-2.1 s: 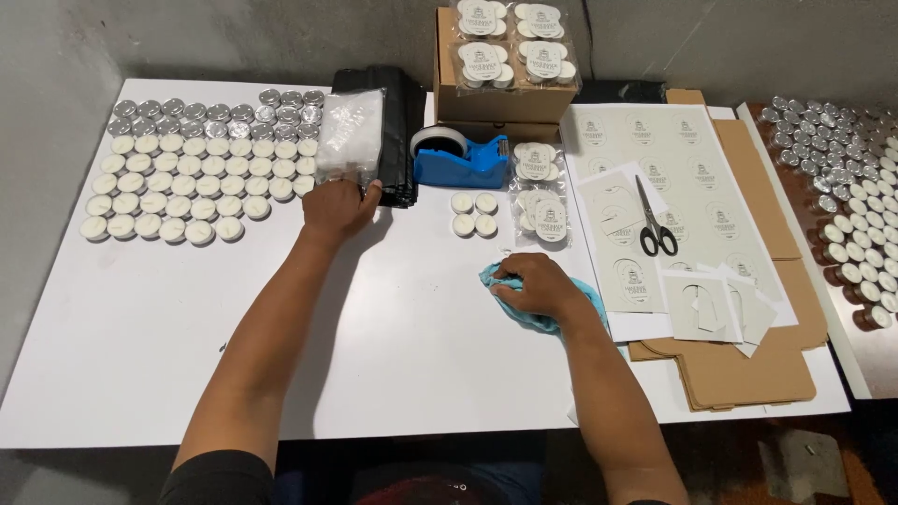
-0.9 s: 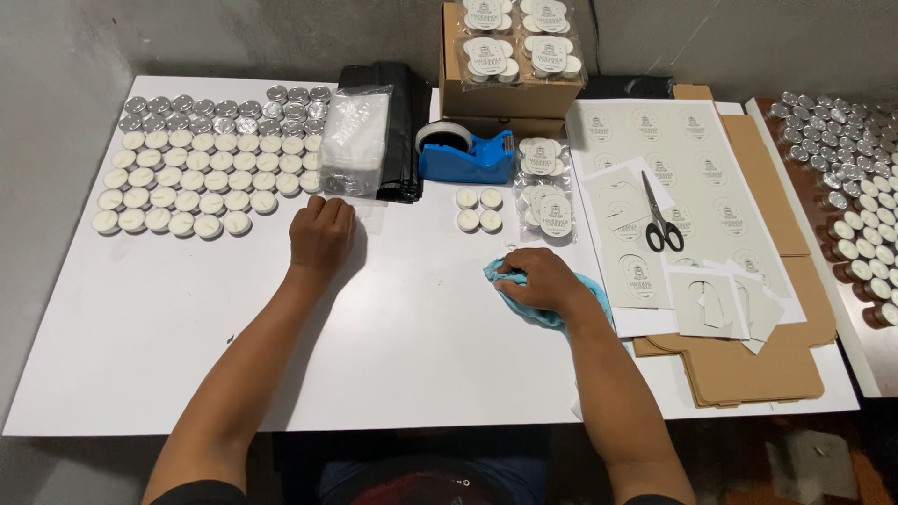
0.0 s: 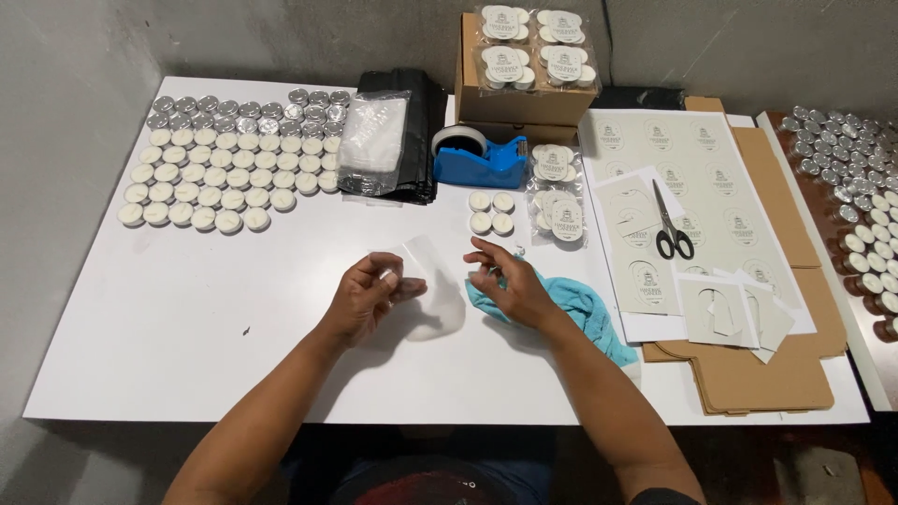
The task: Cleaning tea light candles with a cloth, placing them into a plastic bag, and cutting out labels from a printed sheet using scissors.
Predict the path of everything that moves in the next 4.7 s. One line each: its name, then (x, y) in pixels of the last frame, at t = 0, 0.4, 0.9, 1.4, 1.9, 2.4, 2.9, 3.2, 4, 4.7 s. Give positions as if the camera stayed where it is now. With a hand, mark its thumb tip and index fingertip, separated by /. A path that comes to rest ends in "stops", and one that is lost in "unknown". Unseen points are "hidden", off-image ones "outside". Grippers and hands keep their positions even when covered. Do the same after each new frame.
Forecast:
small clear plastic bag: (425, 281) (446, 285) (442, 309) (417, 304) (417, 308) (421, 306) (424, 302) stops
white tea light candle: (502, 224) (502, 224) (502, 224) (502, 224) (503, 225) (487, 241) (468, 272) (464, 280) (453, 293) (444, 294)
left hand: (397, 277)/(401, 265) (415, 291)/(416, 284) (443, 288)/(442, 288) (414, 274)/(415, 280) (413, 276)/(414, 280) (418, 272)/(421, 276) (421, 273)/(422, 277) (426, 274)/(426, 278) (427, 271)/(426, 261) (418, 277)/(419, 257)
right hand: (473, 279)/(474, 241) (475, 287)/(469, 258) (466, 291)/(465, 293) (490, 265)/(489, 262) (499, 237)/(520, 219) (488, 254)/(497, 233) (471, 286)/(469, 260) (468, 294)/(463, 268) (461, 304)/(456, 260) (459, 286)/(451, 243)

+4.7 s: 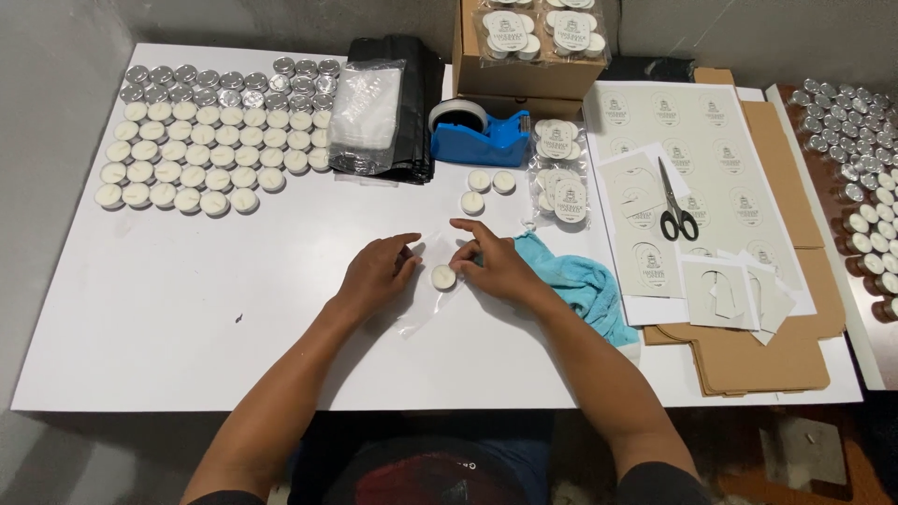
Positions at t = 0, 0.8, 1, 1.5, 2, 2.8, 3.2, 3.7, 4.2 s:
white tea light candle: (443, 278) (435, 288) (426, 292) (408, 302) stops
white tea light candle: (471, 203) (471, 203) (471, 203) (471, 203) (473, 204) (467, 248) (459, 259) (454, 258) (433, 265)
right hand: (459, 269)/(450, 224) (443, 273)/(439, 222) (443, 282)/(431, 228) (483, 227)/(481, 210) (470, 214)/(487, 197) (472, 263)/(469, 235) (468, 274)/(458, 248) (478, 257)/(471, 232) (454, 259)/(456, 235)

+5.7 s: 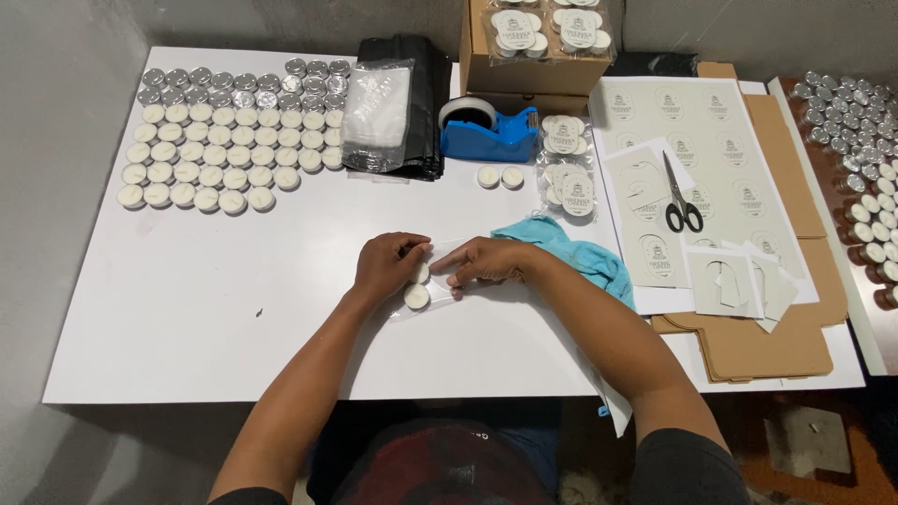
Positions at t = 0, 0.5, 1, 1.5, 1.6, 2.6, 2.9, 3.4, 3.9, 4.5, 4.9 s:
white tea light candle: (512, 177) (512, 177) (512, 177) (511, 178) (508, 177) (480, 241) (472, 255) (469, 260) (459, 269) (440, 280) (436, 279)
right hand: (449, 284)/(433, 268) (448, 275)/(433, 261) (496, 225)/(491, 217) (509, 193)/(520, 161) (509, 191)/(518, 161) (487, 254)/(478, 223) (480, 268)/(472, 231) (500, 245)/(483, 235) (474, 260)/(467, 254) (460, 267)/(454, 247) (492, 226)/(483, 217)

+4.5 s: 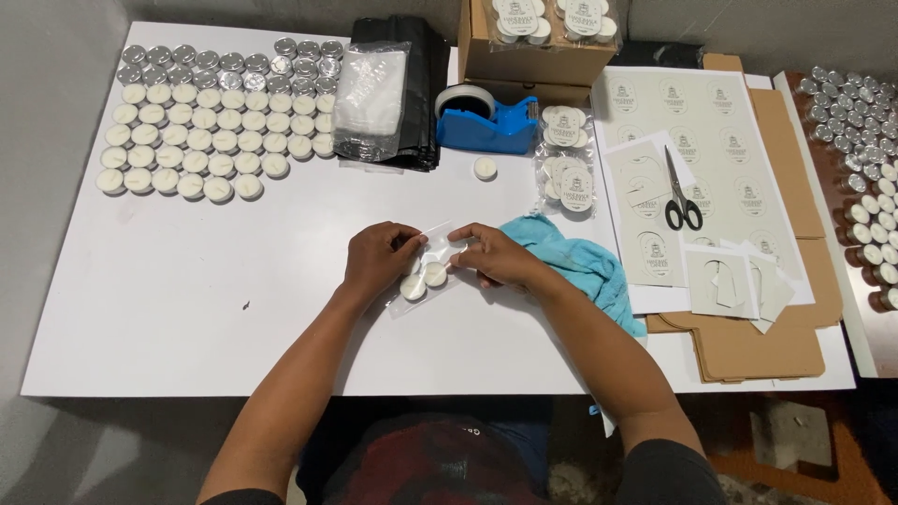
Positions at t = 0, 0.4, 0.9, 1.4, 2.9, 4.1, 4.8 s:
small clear plastic bag: (427, 268) (426, 269) (427, 267) (426, 266) (424, 267) (424, 282) (444, 285)
white tea light candle: (413, 288) (413, 288) (413, 288) (413, 288) (413, 288) (431, 306) (454, 308)
white tea light candle: (413, 265) (413, 265) (413, 265) (413, 265) (413, 265) (407, 294) (429, 305)
white tea light candle: (435, 275) (431, 274) (431, 274) (431, 274) (431, 274) (442, 286) (456, 281)
white tea light candle: (485, 168) (485, 168) (485, 169) (482, 185) (432, 253) (420, 273) (428, 280)
left hand: (423, 238)/(418, 238) (423, 238)/(417, 238) (420, 234)/(417, 231) (417, 234)/(417, 231) (418, 236)/(418, 232) (411, 259)/(408, 258) (414, 264)/(409, 255)
right hand: (455, 262)/(450, 242) (490, 221)/(480, 210) (474, 182)/(497, 159) (480, 200)/(488, 178) (458, 234)/(448, 220) (452, 240)/(447, 201) (584, 183)/(602, 165)

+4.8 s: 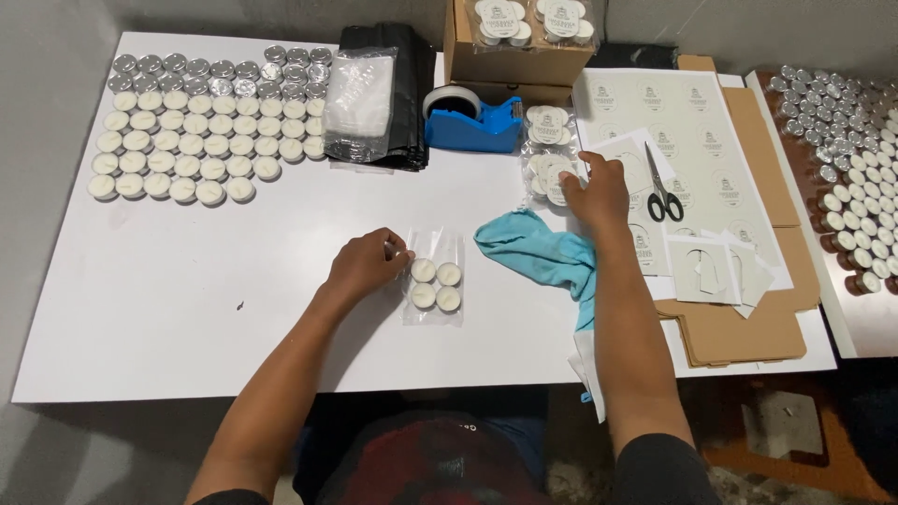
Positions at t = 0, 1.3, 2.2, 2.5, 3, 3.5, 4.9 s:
oval printed paper label: (560, 182) (450, 204) (434, 250) (431, 258) (435, 272) (430, 279) (435, 289)
left hand: (405, 257)/(400, 250) (412, 224)/(413, 230) (413, 224)/(412, 230) (413, 224)/(412, 230) (411, 224)/(410, 230) (411, 225)/(409, 231) (409, 320)/(406, 279)
right hand: (567, 177)/(584, 159) (465, 192)/(463, 184) (446, 222)/(436, 222) (433, 244)/(430, 231) (439, 254)/(433, 245) (438, 262)/(434, 253) (439, 268)/(436, 258)

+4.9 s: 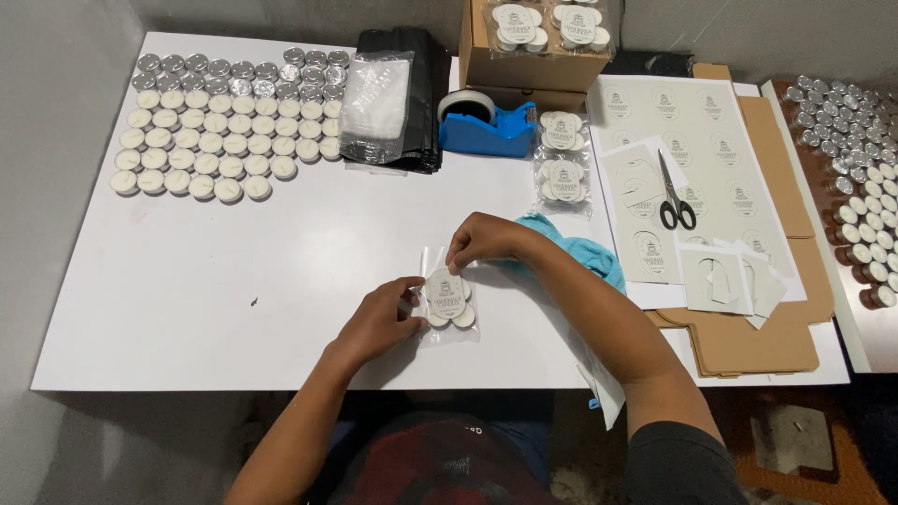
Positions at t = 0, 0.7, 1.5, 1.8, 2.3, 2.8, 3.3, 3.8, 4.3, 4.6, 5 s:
small clear plastic bag: (449, 296) (449, 298) (451, 299) (451, 303) (449, 303) (447, 304) (462, 260) (470, 271) (462, 256) (458, 247) (459, 257)
oval printed paper label: (446, 293) (442, 303) (446, 300) (448, 305) (448, 307) (447, 307) (451, 293) (455, 277) (460, 261) (456, 258) hidden
left hand: (421, 323)/(418, 282) (422, 322)/(421, 283) (416, 299)/(427, 279) (417, 305)/(428, 284) (425, 276)/(421, 271) (425, 281)/(420, 288) (436, 256)/(433, 262) (448, 273)/(449, 258) (439, 241)/(438, 227) (436, 225)/(439, 221) (434, 249)/(434, 247)
right hand: (451, 272)/(448, 263) (448, 276)/(444, 275) (483, 324)/(490, 313) (481, 323)/(487, 314) (483, 272)/(481, 276) (478, 286)/(474, 288) (488, 252)/(484, 251) (487, 248)/(485, 249) (490, 234)/(492, 231) (485, 226)/(485, 229) (481, 250)/(482, 248)

